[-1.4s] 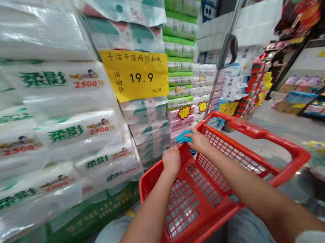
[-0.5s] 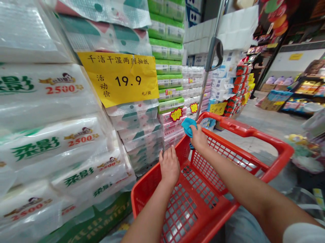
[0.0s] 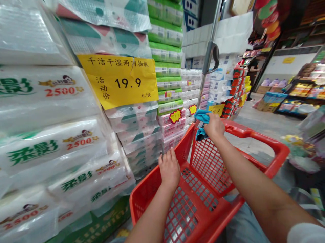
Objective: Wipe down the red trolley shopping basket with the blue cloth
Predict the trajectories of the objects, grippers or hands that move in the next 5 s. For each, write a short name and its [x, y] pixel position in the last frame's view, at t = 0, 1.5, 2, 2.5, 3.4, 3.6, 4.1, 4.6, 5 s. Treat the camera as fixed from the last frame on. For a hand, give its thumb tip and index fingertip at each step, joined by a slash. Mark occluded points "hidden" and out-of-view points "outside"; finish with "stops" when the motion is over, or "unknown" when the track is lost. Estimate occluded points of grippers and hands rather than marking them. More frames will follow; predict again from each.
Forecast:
blue cloth: [202, 122] [270, 139] [274, 138] [260, 184] [217, 148] [210, 142] [228, 153] [229, 152] [261, 161]
left hand: [175, 160]/[173, 148] [186, 160]/[177, 145] [188, 158]/[177, 145] [180, 158]/[173, 145] [177, 159]/[171, 147] stops
right hand: [205, 123]/[204, 115] [263, 140]/[297, 136] [279, 139]/[294, 134] [272, 176]/[252, 163] unknown

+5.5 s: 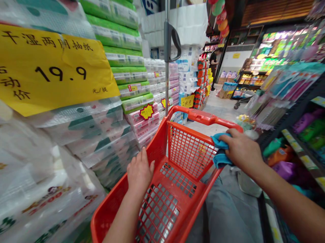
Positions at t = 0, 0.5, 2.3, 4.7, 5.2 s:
blue cloth: [221, 149] [208, 147] [180, 158] [174, 160] [179, 158]
red trolley shopping basket: [171, 177] [171, 176] [176, 182] stops
right hand: [227, 144]/[221, 140] [210, 153]/[207, 154] [177, 148]/[178, 153] [176, 161]/[174, 156] unknown

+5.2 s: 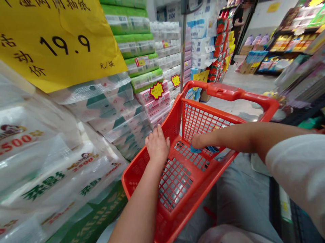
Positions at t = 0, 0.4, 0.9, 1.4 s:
blue cloth: [189, 135] [193, 133] [199, 131] [204, 130]

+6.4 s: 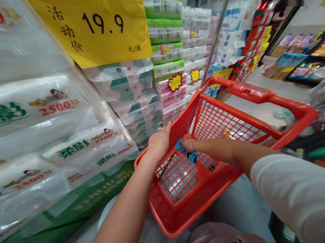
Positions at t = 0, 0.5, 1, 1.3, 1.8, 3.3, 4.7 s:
blue cloth: hidden hidden hidden [179, 157] [172, 189] [194, 158] hidden
red trolley shopping basket: [206, 154] [204, 155] [201, 156] [200, 153] stops
left hand: [163, 137]/[171, 123] [157, 143]/[168, 127] [161, 140]/[169, 126] [162, 139]/[170, 126] [162, 138]/[171, 125] [164, 139]/[172, 125] [167, 136]/[175, 124]

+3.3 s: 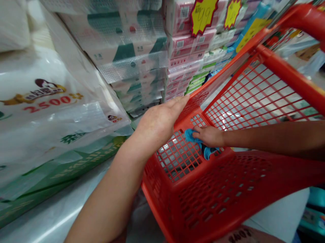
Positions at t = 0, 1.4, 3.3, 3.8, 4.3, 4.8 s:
blue cloth: [197, 140] hidden [233, 182] [239, 168] [232, 182] [228, 176]
red trolley shopping basket: [211, 142] [212, 139] [205, 138] [253, 133] stops
left hand: [173, 117]/[191, 96] [181, 114]/[198, 95] [176, 110]/[187, 94] [229, 185]/[201, 135] [252, 179]/[218, 150] [245, 185]/[216, 145]

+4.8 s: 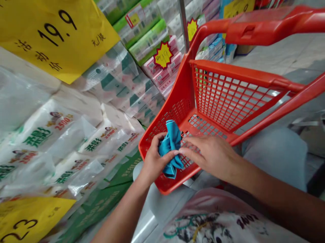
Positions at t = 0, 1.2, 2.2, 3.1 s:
blue cloth: [171, 148] [184, 130] [176, 132] [173, 132]
left hand: [177, 151]/[168, 134] [160, 144]/[178, 137] [167, 130]/[169, 128] [150, 128]/[170, 120]
right hand: [180, 151]/[186, 149] [179, 119]/[186, 127] [179, 131]/[178, 128] [154, 111]/[165, 113]

